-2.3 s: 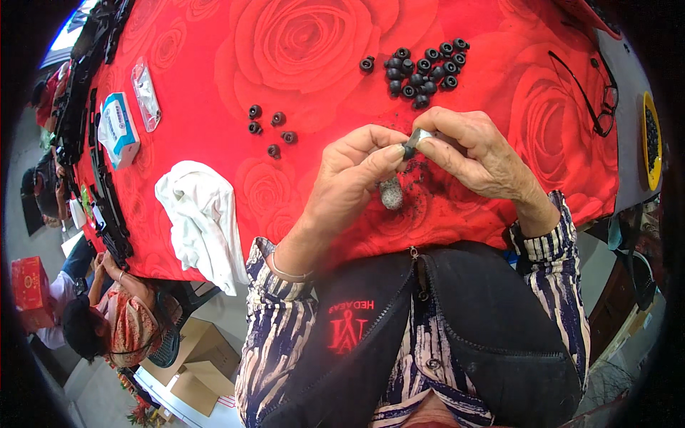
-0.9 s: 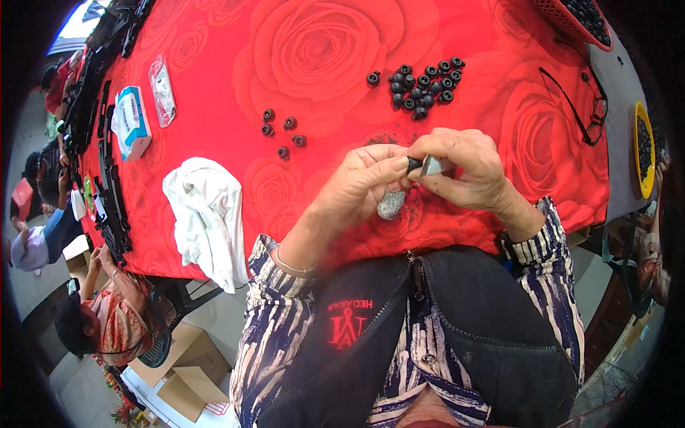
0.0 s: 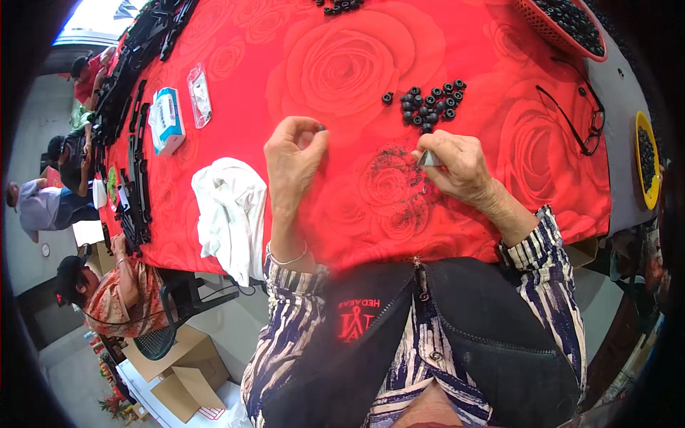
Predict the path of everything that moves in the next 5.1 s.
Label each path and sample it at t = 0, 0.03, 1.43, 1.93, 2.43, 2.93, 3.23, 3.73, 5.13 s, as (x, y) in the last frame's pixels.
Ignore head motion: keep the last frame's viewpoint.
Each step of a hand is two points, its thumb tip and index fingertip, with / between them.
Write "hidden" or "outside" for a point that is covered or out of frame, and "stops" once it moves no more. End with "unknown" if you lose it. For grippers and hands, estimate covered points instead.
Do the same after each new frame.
small metal blade: (428, 159) (427, 159) (432, 176) (436, 183) (438, 142) (428, 146) (425, 147) (426, 149) (415, 186)
tool with gray wrapped handle: hidden hidden (389, 196) (395, 203) (399, 194) (397, 191) (398, 193) (399, 194) (381, 179)
small black rubber cap: (320, 128) (317, 128) (341, 138) stops
small black rubber cap: (387, 97) (387, 97) (416, 170) (419, 171) (414, 158) (412, 153) (413, 154) (414, 156) (388, 136)
left hand: (322, 130)/(315, 123) (323, 128)/(314, 121) (405, 167)/(417, 162) (411, 168)/(422, 165) (409, 167)/(416, 154) (405, 162)/(411, 148) (404, 163)/(413, 152) (405, 162)/(414, 153) (385, 143)/(395, 142)
right hand: (418, 159)/(424, 150) (418, 159)/(424, 150) (427, 183)/(412, 156) (427, 186)/(416, 159) (434, 159)/(428, 138) (431, 151)/(424, 143) (430, 153)/(424, 145) (428, 155)/(424, 150) (424, 182)/(422, 176)

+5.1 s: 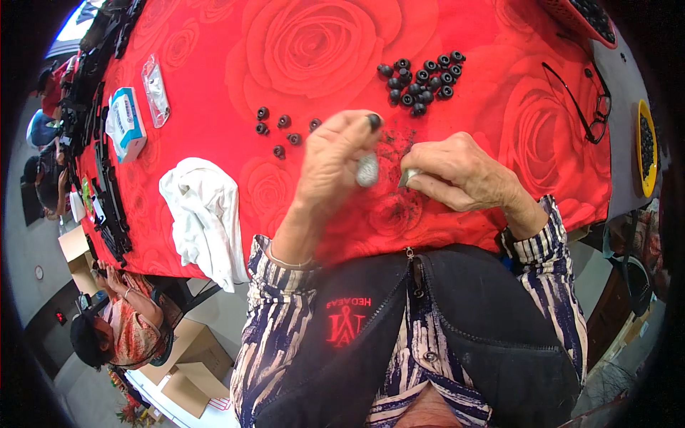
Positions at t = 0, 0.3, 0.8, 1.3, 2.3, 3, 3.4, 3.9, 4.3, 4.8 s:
small metal blade: (408, 177) (424, 130) (420, 137) (419, 143) (426, 158) (429, 131) (423, 141) (422, 140) (425, 147) (427, 151)
tool with gray wrapped handle: (367, 170) (387, 190) (388, 189) (387, 190) (393, 197) (393, 195) (388, 193) (386, 191) (386, 196) (381, 198)
small black rubber cap: (374, 122) (404, 146) (408, 149) (407, 151) (409, 149) (411, 152) (409, 154) (409, 154) (413, 161) (410, 165)
left hand: (370, 128)/(381, 125) (391, 142)/(404, 139) (397, 147)/(408, 140) (393, 145)/(404, 141) (397, 143)/(413, 146) (398, 151)/(412, 143) (397, 151)/(411, 145) (400, 150)/(410, 148) (404, 155)/(415, 155) (404, 159)/(416, 158)
right hand: (418, 172)/(416, 165) (428, 137)/(420, 126) (423, 141)/(417, 136) (420, 154)/(416, 147) (418, 162)/(416, 140) (428, 140)/(421, 133) (423, 150)/(418, 140) (423, 149)/(418, 140) (427, 155)/(422, 149) (428, 160)/(422, 150)

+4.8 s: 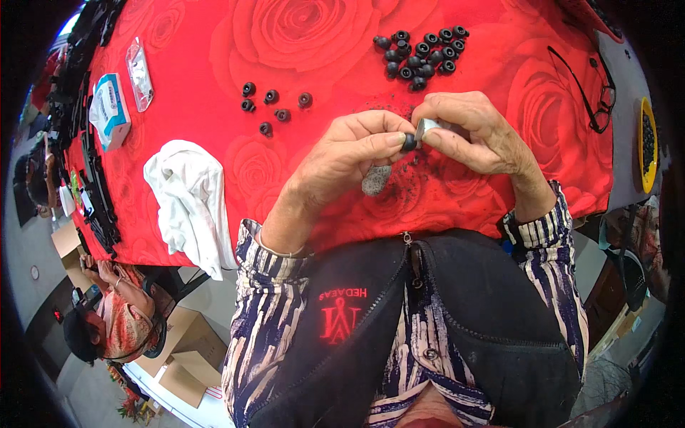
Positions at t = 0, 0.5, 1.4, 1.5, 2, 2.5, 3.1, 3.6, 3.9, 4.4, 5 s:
small metal blade: (426, 128) (422, 123) (427, 125) (430, 127) (423, 134) (424, 132) (432, 141) (430, 155) (441, 172) (442, 187) (435, 171)
small black rubber cap: (408, 142) (408, 139) (408, 126) (409, 127) (410, 137) stops
left hand: (401, 136)/(414, 136) (399, 132)/(412, 131) (394, 122)/(406, 122) (393, 120)/(405, 121) (398, 131)/(415, 130) (393, 130)/(406, 118) (396, 134)/(412, 123) (396, 135)/(413, 125) (397, 137)/(414, 129) (402, 135)/(414, 125) (397, 136)/(414, 131)
right hand: (427, 137)/(421, 127) (425, 133)/(420, 124) (413, 145)/(414, 115) (413, 144)/(414, 115) (416, 145)/(410, 122) (418, 145)/(407, 119) (423, 146)/(410, 119) (418, 144)/(415, 116) (418, 148)/(420, 127) (436, 162)/(428, 141) (419, 150)/(413, 121)

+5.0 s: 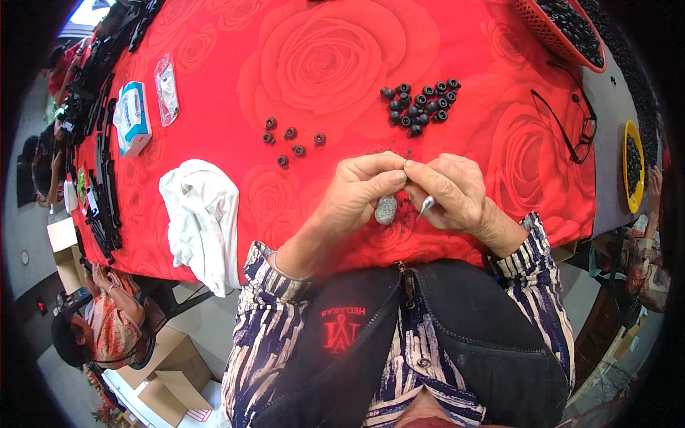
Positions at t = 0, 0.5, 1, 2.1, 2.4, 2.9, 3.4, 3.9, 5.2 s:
small metal blade: (426, 204) (420, 138) (421, 134) (417, 182) (416, 172) (425, 181) (436, 184) (436, 198) (419, 152)
small black rubber cap: (407, 174) (312, 116) hidden (301, 133) stops
small black rubber cap: (415, 129) (415, 129) hidden (405, 178) (406, 168) (408, 173) (408, 180) (409, 183) (403, 169)
left hand: (395, 175)/(409, 171) (319, 121)/(312, 117) (347, 127)/(341, 117) (393, 172)/(404, 167) (393, 167)/(404, 165) (394, 170)/(406, 167) (396, 181)/(412, 173) (397, 181)/(413, 175) (397, 175)/(404, 162)
right hand: (413, 187)/(409, 163) (412, 142)/(424, 126) (411, 138)/(420, 124) (403, 191)/(401, 167) (407, 180)/(405, 155) (413, 188)/(405, 163) (413, 192)/(402, 171) (412, 191)/(410, 172) (425, 162)/(419, 153)

